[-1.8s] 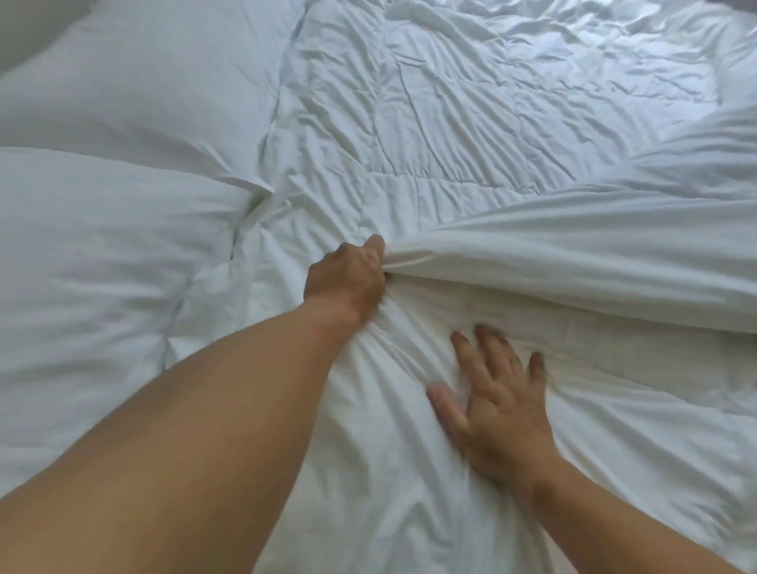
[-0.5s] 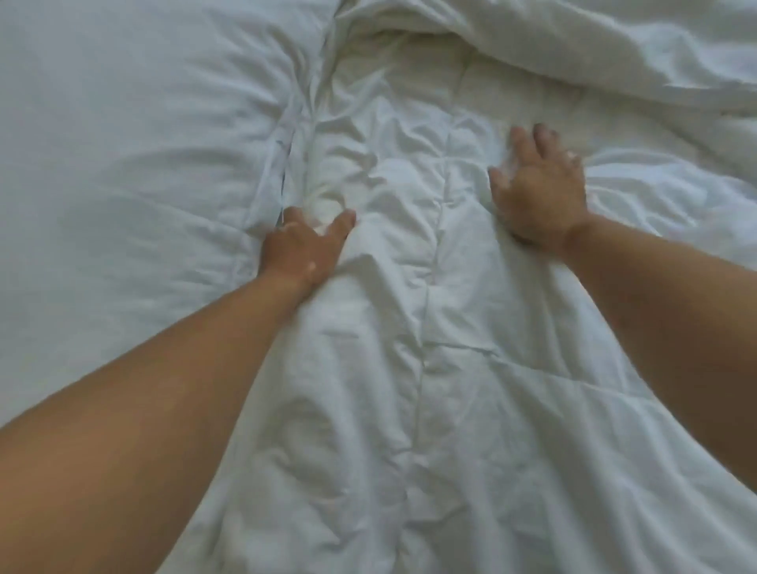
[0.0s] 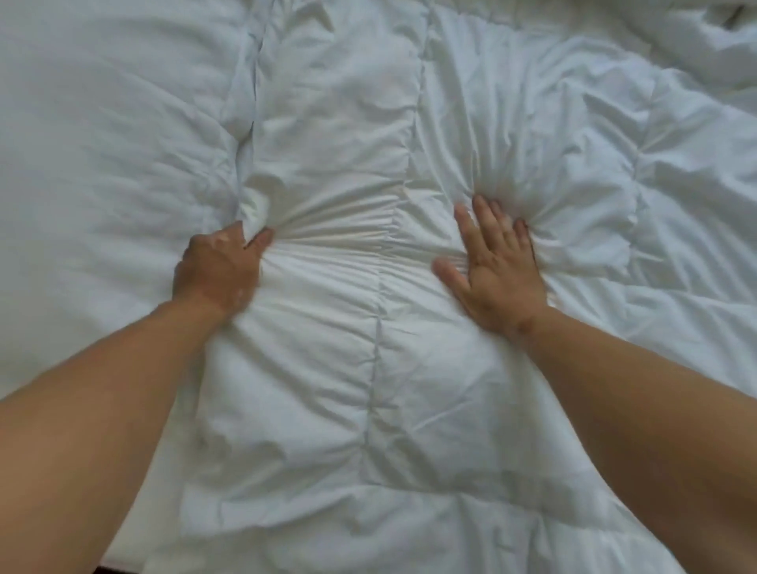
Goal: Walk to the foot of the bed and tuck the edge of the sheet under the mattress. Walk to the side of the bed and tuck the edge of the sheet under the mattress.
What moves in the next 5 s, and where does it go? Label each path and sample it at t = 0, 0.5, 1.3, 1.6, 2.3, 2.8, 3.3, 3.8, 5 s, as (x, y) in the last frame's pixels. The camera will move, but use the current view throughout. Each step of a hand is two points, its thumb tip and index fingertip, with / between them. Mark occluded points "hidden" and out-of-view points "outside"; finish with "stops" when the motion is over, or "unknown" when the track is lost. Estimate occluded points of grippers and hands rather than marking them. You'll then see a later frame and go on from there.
white quilt: (473, 237) (508, 256) (512, 306) (525, 292) (622, 305) (704, 262) stops
left hand: (267, 225)/(246, 248) (273, 427)/(237, 435) (365, 561)/(342, 485) outside/(577, 505) outside outside unknown
right hand: (442, 264)/(464, 210) (422, 417)/(456, 355) outside/(608, 553) outside outside outside unknown

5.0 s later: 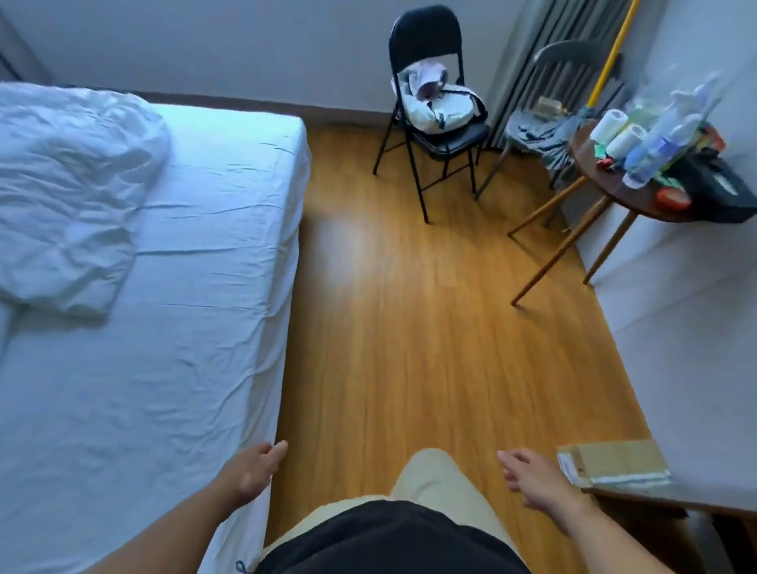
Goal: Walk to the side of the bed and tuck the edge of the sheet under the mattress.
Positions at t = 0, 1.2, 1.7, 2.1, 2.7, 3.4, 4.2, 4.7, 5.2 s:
white quilt: (65, 195) (65, 195) outside outside outside outside outside outside outside
left hand: (284, 441)/(280, 467) (124, 264)/(137, 276) (85, 289)/(79, 312) (94, 282)/(98, 292) (91, 133)/(83, 144) (114, 57)/(94, 73) outside outside/(22, 12) outside
right hand: (499, 459)/(500, 474) (195, 187)/(206, 191) (120, 265)/(92, 258) (109, 268)/(98, 271) (161, 139)/(149, 135) (262, 26)/(257, 26) outside unknown

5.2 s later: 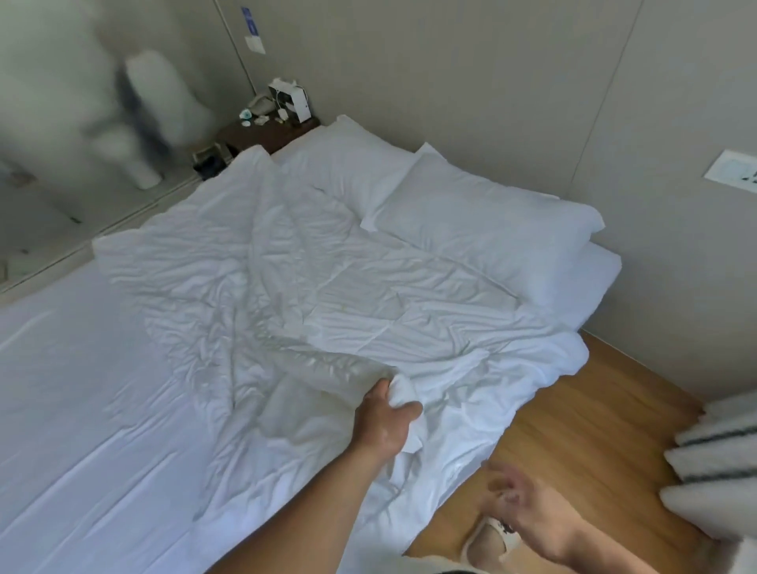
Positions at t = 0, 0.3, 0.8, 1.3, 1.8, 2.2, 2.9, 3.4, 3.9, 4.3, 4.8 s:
white quilt: (307, 331) (381, 255) (406, 227) (474, 258) (497, 294) (445, 297) (354, 364) (337, 419) (337, 393) (333, 358) (333, 331)
left hand: (421, 405)/(405, 401) (487, 327)/(473, 329) (459, 312)/(452, 285) (472, 290)/(473, 285) (507, 296)/(502, 278) (475, 345)/(456, 349) (316, 527)/outside outside (291, 538)/(287, 573) (279, 554)/(246, 571) (372, 354)/(355, 350)
right hand: (475, 506)/(478, 461) (479, 368)/(479, 328) (559, 313)/(549, 318) (586, 331)/(572, 319) (583, 323)/(582, 312) (562, 316)/(557, 302) (397, 437)/(377, 424) (367, 463)/(357, 436) (378, 487)/(365, 455) (399, 439)/(387, 418) (399, 313)/(396, 297)

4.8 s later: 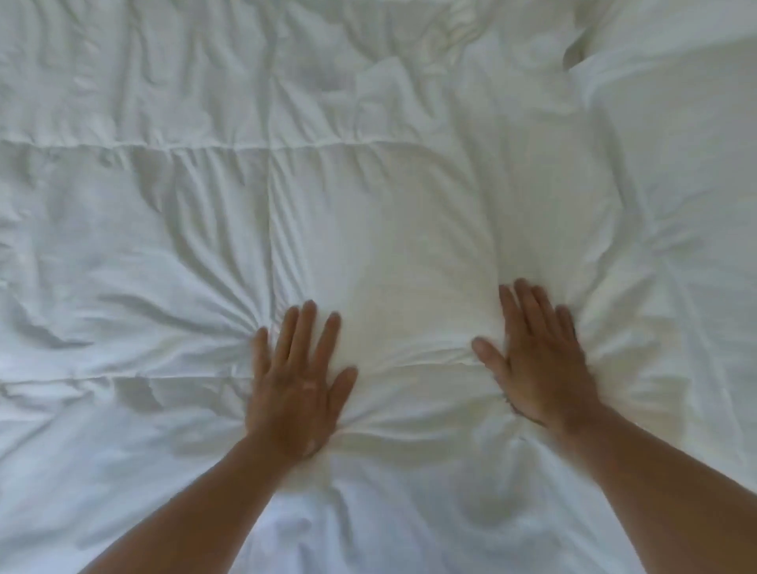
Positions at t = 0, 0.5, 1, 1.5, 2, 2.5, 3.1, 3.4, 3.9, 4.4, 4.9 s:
white quilt: (319, 249) (319, 249) (383, 123) (322, 155) stops
left hand: (349, 366)/(332, 320) (440, 237)/(418, 195) (413, 179)/(389, 145) (385, 103)/(368, 68) (342, 78)/(320, 53) (340, 66)/(319, 37) (391, 145)/(372, 116) (438, 328)/(428, 274) (480, 535)/(463, 464) outside/(493, 571) outside
right hand: (475, 333)/(500, 288) (526, 212)/(588, 169) (586, 201)/(597, 207) (468, 97)/(487, 66) outside outside (406, 128)/(429, 93) (495, 316)/(512, 269) (551, 506)/(571, 435) outside outside

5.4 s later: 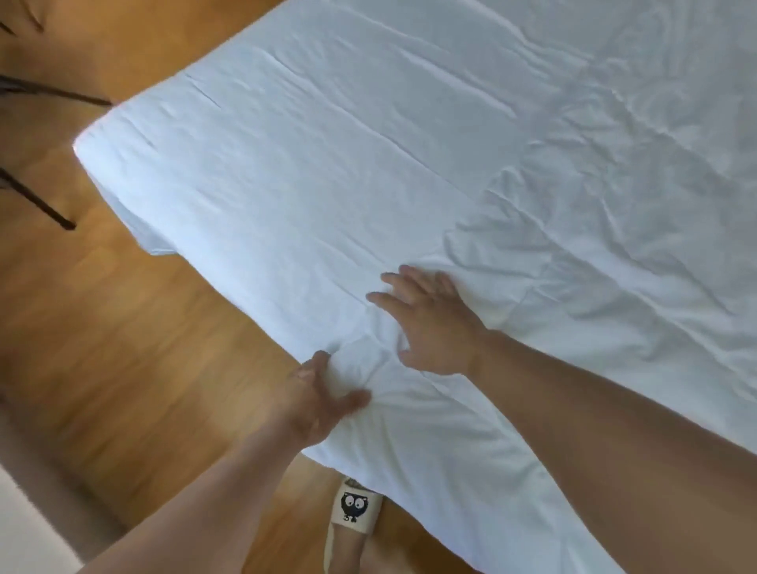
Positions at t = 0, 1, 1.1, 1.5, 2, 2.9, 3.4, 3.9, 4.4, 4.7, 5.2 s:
white quilt: (603, 284) outside outside outside outside outside outside outside outside outside outside
left hand: (369, 390)/(337, 356) outside outside outside outside outside outside outside outside outside outside
right hand: (405, 348)/(376, 296) outside outside outside outside outside outside outside outside outside outside

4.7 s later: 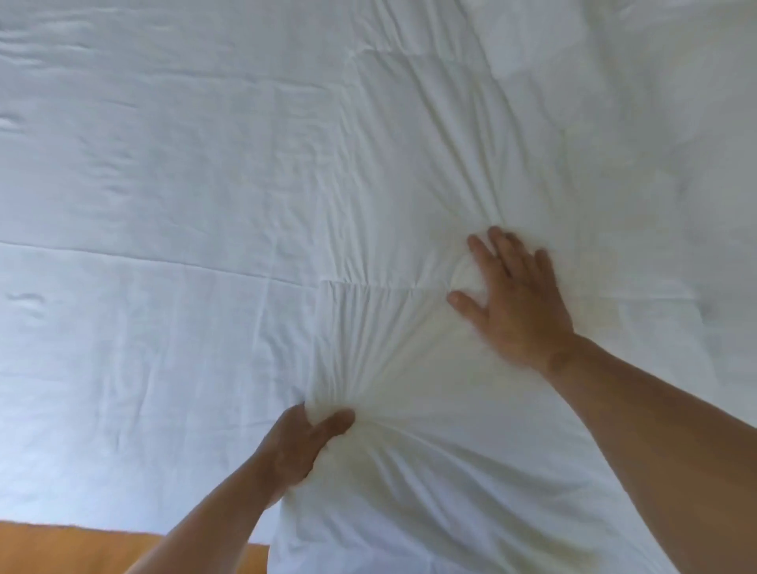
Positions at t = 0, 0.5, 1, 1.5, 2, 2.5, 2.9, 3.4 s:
white quilt: (497, 225) (479, 201) (477, 140) (470, 157) (506, 252) (507, 452) (533, 466) (536, 349)
left hand: (360, 418)/(352, 419) (406, 169)/(366, 198) (407, 73)/(343, 80) (401, 132)/(347, 138) (372, 451)/(363, 408) outside/(328, 542) outside/(314, 522) outside
right hand: (456, 292)/(478, 242) (501, 181)/(518, 135) (518, 143)/(537, 102) (521, 147)/(541, 116) (440, 348)/(472, 284) outside/(418, 506) outside/(619, 525) outside

